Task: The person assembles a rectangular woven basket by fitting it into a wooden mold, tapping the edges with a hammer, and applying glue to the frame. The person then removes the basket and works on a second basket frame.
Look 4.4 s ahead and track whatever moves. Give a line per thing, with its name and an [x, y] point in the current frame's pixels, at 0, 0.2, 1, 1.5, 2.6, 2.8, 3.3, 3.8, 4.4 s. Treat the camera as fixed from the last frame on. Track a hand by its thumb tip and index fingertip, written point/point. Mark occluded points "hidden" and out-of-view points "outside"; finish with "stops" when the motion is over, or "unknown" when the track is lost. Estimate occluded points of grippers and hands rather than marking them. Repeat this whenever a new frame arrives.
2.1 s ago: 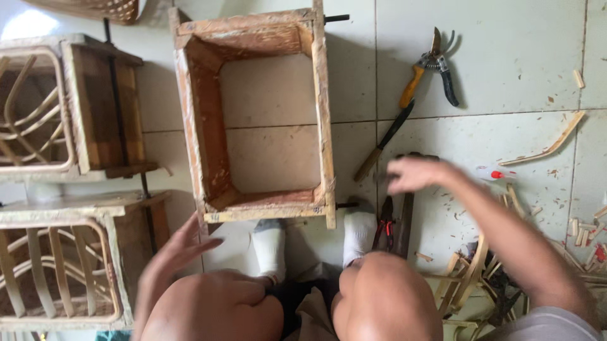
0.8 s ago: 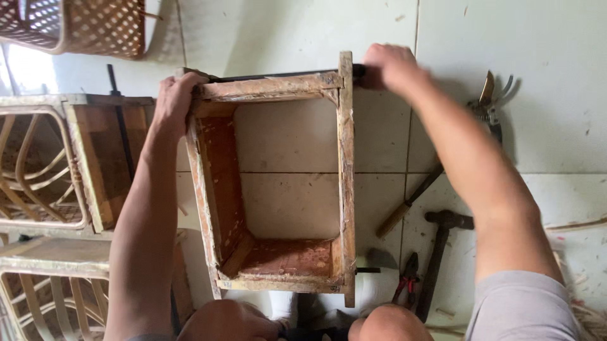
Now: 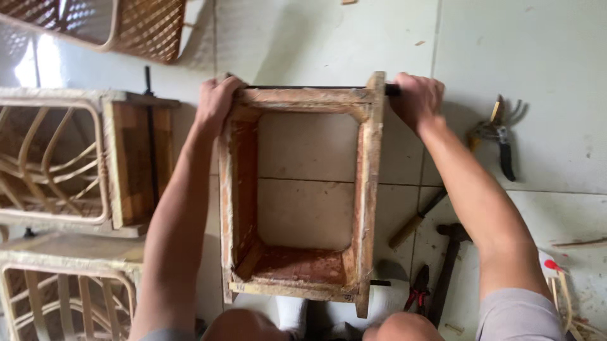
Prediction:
empty wooden mold: [300, 189] [293, 192] [293, 193] [288, 192] [317, 170] [315, 166] [317, 181] [321, 173] [322, 173]
knife with wooden handle: [418, 218] [418, 218] [418, 218] [418, 218] [418, 218] [424, 209] [457, 235] [533, 263] [518, 248]
short dark socket wrench: [394, 90] [392, 93] [389, 92] [383, 94] [518, 224] stops
left hand: [243, 76]/[245, 83] [240, 75]/[244, 81] [240, 75]/[243, 84] [242, 73]/[247, 75] [262, 266]/[246, 247] [262, 252]/[253, 245] [277, 285]/[262, 237] [249, 157]/[240, 149] [254, 138]/[241, 135]
right hand: [386, 89]/[395, 90] [385, 96]/[394, 97] [387, 92]/[394, 94] [381, 81]/[392, 91] [428, 192]/[432, 206] [401, 187]/[405, 204] [460, 219]/[460, 222] [519, 260]/[518, 276] [427, 252]/[437, 235]

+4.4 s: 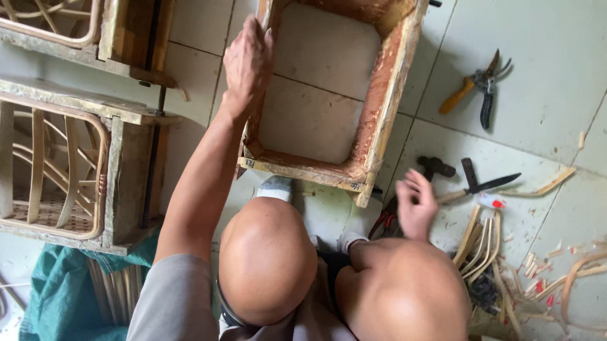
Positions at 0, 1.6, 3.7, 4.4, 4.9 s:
glue bottle with red cap: [491, 202] [527, 172] hidden [330, 147] [266, 159]
left hand: [270, 26]/[256, 19] [258, 20]/[254, 28] [279, 28]/[269, 36] [273, 20]/[266, 33] [274, 16]/[265, 33]
right hand: [401, 183]/[411, 170] [512, 161]/[528, 165] unknown

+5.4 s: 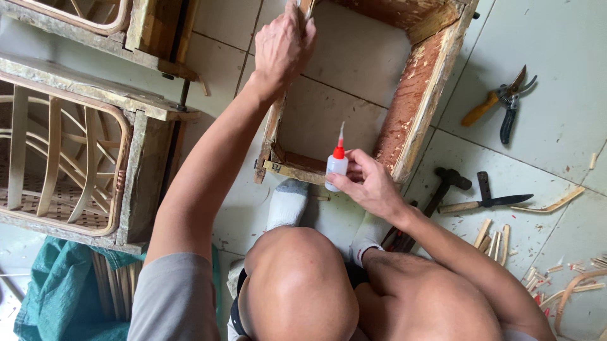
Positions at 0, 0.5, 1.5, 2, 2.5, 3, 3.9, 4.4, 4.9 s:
empty wooden mold: [358, 81] [357, 89] [342, 90] [340, 89] [339, 94] [344, 91] [361, 82] [366, 83] [366, 86]
glue bottle with red cap: [337, 169] [389, 164] [427, 206] [424, 211] [426, 212] [428, 211] outside outside outside
left hand: [312, 14]/[297, 16] outside/[309, 14] [296, 3]/[281, 8] [296, 5]/[279, 5] [277, 60]/[268, 61] [293, 14]/[283, 20] [310, 11]/[300, 16] [314, 19]/[302, 24] [315, 21]/[303, 20]
right hand: [331, 177]/[335, 163] [383, 175]/[390, 157] [420, 205]/[430, 198] [418, 208]/[429, 202] [419, 207]/[428, 201] [423, 211]/[433, 204] outside outside outside

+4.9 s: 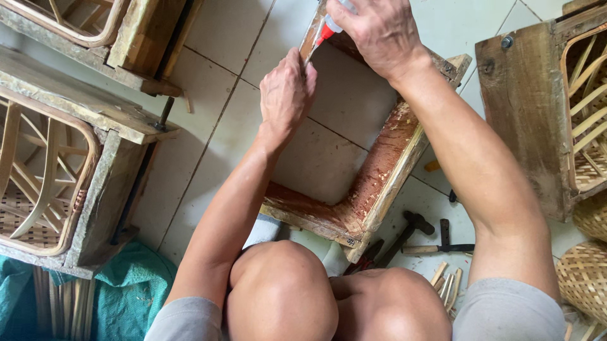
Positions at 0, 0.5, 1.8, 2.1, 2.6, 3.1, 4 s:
glue bottle with red cap: [335, 21] [376, 16] [411, 173] [415, 179] stops
left hand: [309, 65]/[297, 61] [308, 63]/[299, 63] [298, 47]/[287, 46] [305, 51]/[294, 50] [309, 62]/[298, 56] [295, 74]/[296, 65] [293, 57]/[285, 71]
right hand: [350, 8]/[339, 3] [378, 15]/[377, 5] [397, 164]/[416, 156] [444, 169]/[459, 158] [325, 63]/[328, 43] [327, 71]/[325, 51] [337, 81]/[338, 62]

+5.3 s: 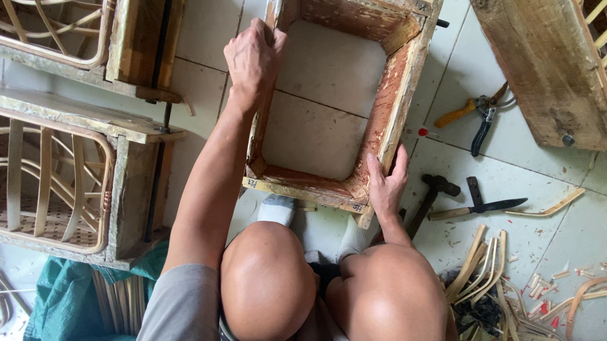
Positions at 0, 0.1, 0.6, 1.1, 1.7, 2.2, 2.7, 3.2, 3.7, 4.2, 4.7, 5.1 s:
empty wooden mold: [337, 102] [336, 102] [338, 101] [337, 102] [332, 107] [333, 109] [334, 108] [333, 84] outside outside hidden hidden
glue bottle with red cap: [422, 133] [422, 133] [422, 133] [422, 133] [422, 133] [422, 133] [422, 133] [422, 133] [422, 133] [422, 133] [424, 146] [530, 215]
left hand: [274, 29]/[266, 40] [276, 30]/[265, 39] [281, 29]/[268, 37] [281, 24]/[267, 32] [279, 28]/[266, 34] [284, 26]/[268, 28] [259, 109]/[239, 83] [269, 186]/[248, 147] [314, 18]/outside outside [272, 211]/[265, 187] [270, 213]/[263, 185]
right hand: [370, 155]/[394, 139] [371, 155]/[394, 139] [374, 156]/[396, 140] [373, 156]/[397, 140] [376, 142]/[411, 126] [397, 104]/[407, 119] [380, 148]/[387, 149] [374, 160]/[380, 156] outside [352, 200]/[368, 175] [395, 130]/[425, 116] [499, 191]/[519, 193]

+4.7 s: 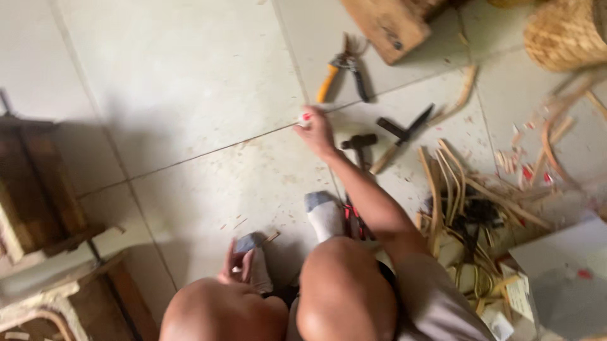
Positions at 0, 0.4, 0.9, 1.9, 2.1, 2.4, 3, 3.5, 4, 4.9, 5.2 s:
wooden mold holding a woven basket: [398, 19] [398, 19] [398, 19] [398, 19] [398, 19] [398, 19] outside outside outside outside outside
glue bottle with red cap: [305, 118] [432, 108] [470, 125] [469, 119] stops
pruning shears with orange and black handles: [344, 68] [344, 68] [344, 68] [338, 58] [359, 75] [379, 93] [384, 102] stops
left hand: [249, 250]/[229, 235] [252, 253]/[231, 234] [260, 248]/[239, 227] [262, 249]/[244, 233] [262, 246]/[244, 230] [262, 242]/[244, 226] [262, 245]/[245, 230] [262, 243]/[246, 228] [258, 236]/[242, 220] [286, 53]/outside [279, 83]/[268, 65]
right hand: [288, 120]/[299, 94] [408, 105]/[421, 95] [452, 121]/[469, 118] [321, 75]/[348, 42] [353, 88]/[372, 56] [378, 109]/[396, 78] outside [360, 9]/outside [359, 54]/[371, 51] [370, 64]/[374, 69] [374, 66]/[383, 78]

